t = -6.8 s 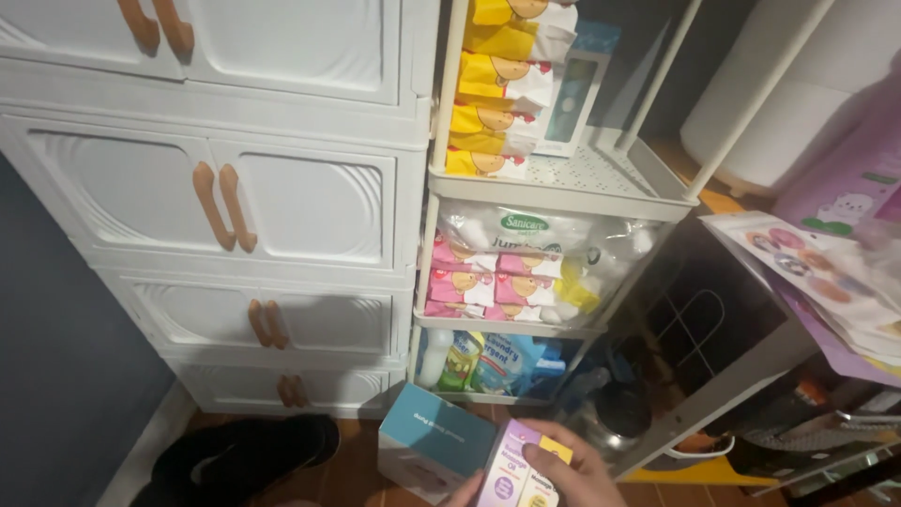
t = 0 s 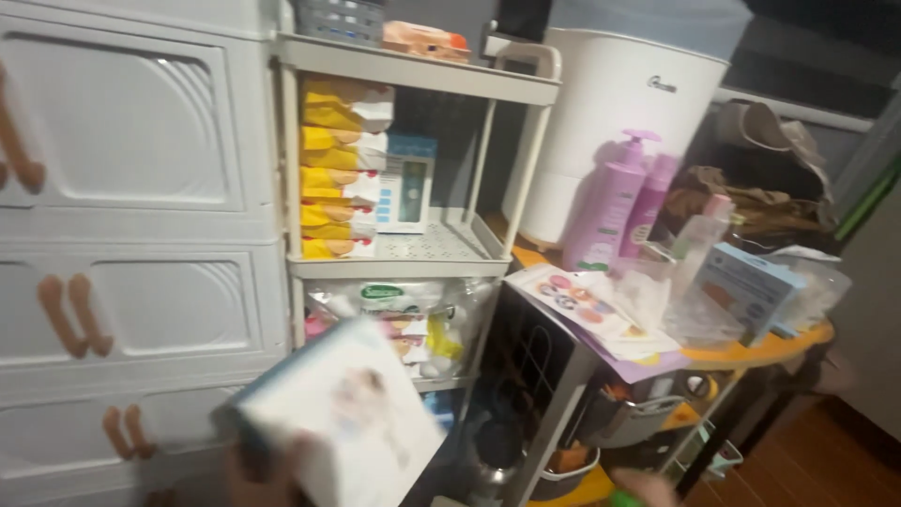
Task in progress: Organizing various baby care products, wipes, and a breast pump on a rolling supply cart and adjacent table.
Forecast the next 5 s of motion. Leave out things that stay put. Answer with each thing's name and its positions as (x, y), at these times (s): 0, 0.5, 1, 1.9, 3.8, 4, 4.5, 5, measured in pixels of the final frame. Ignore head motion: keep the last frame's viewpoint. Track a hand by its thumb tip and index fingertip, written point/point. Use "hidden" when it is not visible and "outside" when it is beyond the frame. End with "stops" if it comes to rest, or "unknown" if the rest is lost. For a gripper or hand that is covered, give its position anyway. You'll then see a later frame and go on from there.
teal and white breast pump box: hidden (341, 435) (373, 435) (391, 410) hidden (362, 468) (393, 478) outside
white wet wipe: hidden hidden hidden (447, 481) (458, 414) (448, 376) (386, 416) (455, 415)

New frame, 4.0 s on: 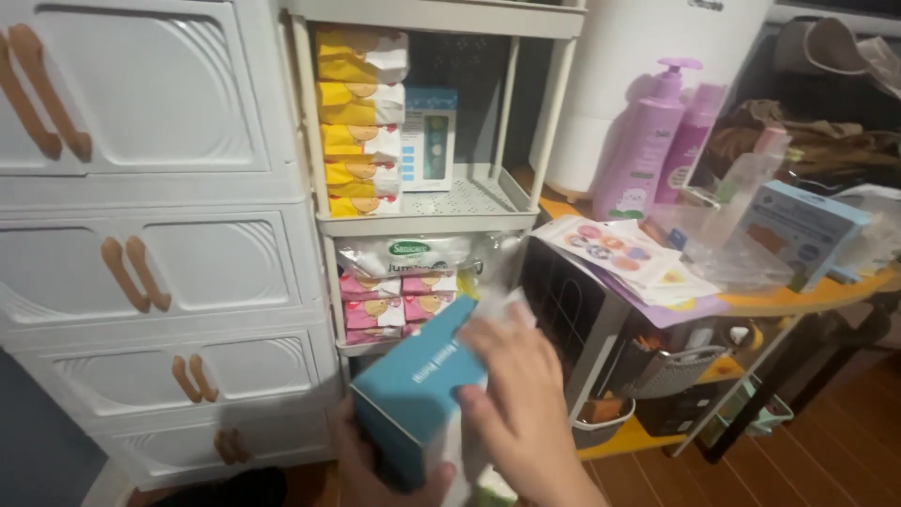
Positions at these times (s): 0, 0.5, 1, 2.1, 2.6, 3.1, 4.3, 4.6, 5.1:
teal and white breast pump box: (420, 394) (449, 405) (460, 442) (443, 405) (418, 420) (429, 414) (420, 423) (441, 402) (486, 441)
white wet wipe: (507, 313) (444, 347) (512, 352) (532, 448) (492, 417) (528, 425) hidden hidden hidden
left hand: (432, 445)/(354, 388) (463, 466)/(410, 385) (478, 479)/(423, 400) (410, 402)/(386, 394) (371, 416)/(367, 412) (354, 414)/(395, 402) (366, 422)/(410, 410) (403, 434)/(365, 428) (397, 421)/(449, 422)
right hand: (470, 396)/(473, 328) (456, 436)/(443, 368) (486, 426)/(480, 367) (453, 501)/(465, 434) (455, 476)/(470, 411) (502, 431)/(516, 385) (500, 437)/(489, 396) (533, 443)/(478, 421) (552, 405)/(504, 400)

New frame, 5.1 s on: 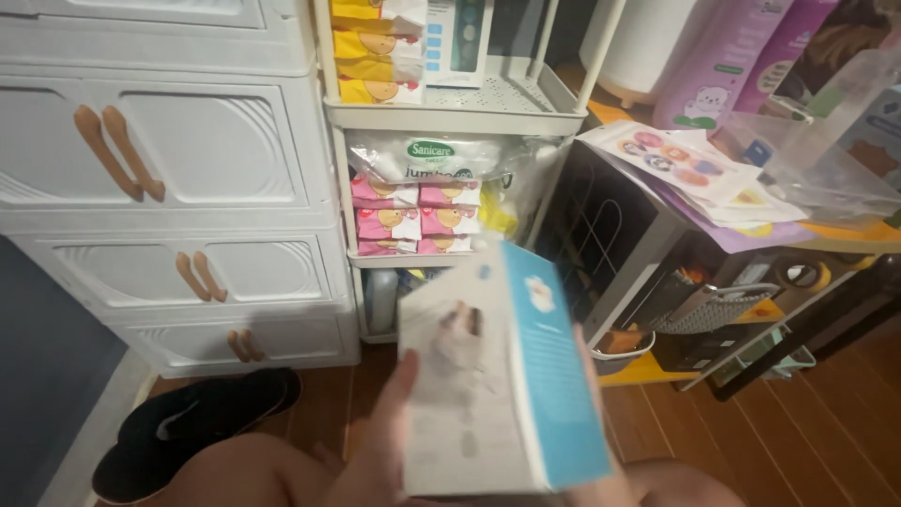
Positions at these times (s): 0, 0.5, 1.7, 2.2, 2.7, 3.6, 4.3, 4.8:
teal and white breast pump box: (496, 373) (449, 394) (447, 376) (376, 339) (486, 304) (600, 25) (557, 6) (554, 10)
white wet wipe: hidden hidden (545, 313) (531, 360) (517, 404) hidden hidden hidden
left hand: (404, 350)/(457, 353) (453, 388)/(424, 347) unknown
right hand: (568, 341)/(517, 334) (468, 388)/(478, 323) (549, 329)/(499, 327) unknown

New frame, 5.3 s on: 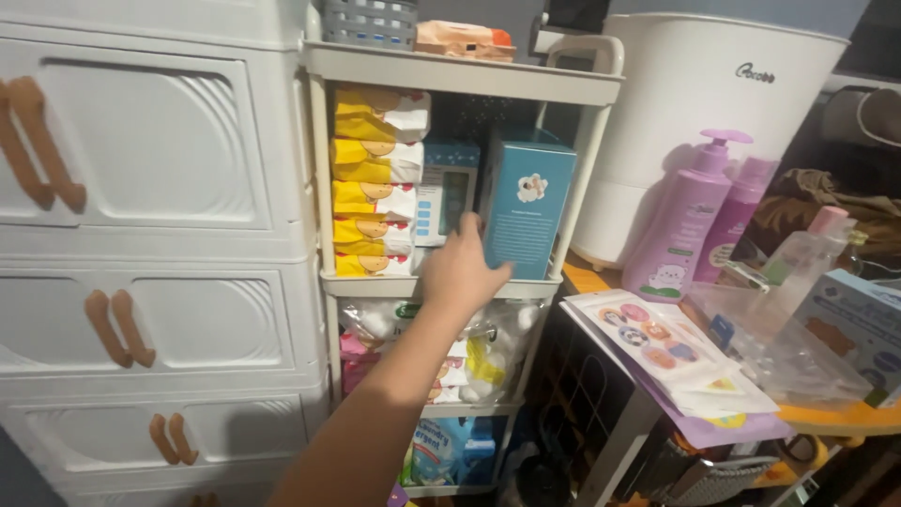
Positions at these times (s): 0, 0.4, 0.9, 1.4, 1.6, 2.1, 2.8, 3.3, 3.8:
teal and white breast pump box: (527, 204) (508, 207) (511, 206) (515, 208) (514, 211) (518, 204) (519, 210) (519, 208) (514, 193)
left hand: (510, 265)/(476, 222) (521, 269)/(470, 210) (508, 272)/(477, 206) (511, 275)/(466, 212) (512, 278)/(467, 219) (496, 278)/(479, 233) (483, 270)/(478, 236) (482, 270)/(474, 237) (484, 245)/(465, 229)
right hand: (533, 502)/(538, 459) (546, 216)/(540, 123) (545, 214)/(533, 133) (553, 212)/(551, 131) (548, 202)/(549, 140) (545, 195)/(584, 175) (545, 204)/(537, 140) (542, 212)/(530, 143) (528, 169)/(573, 115)

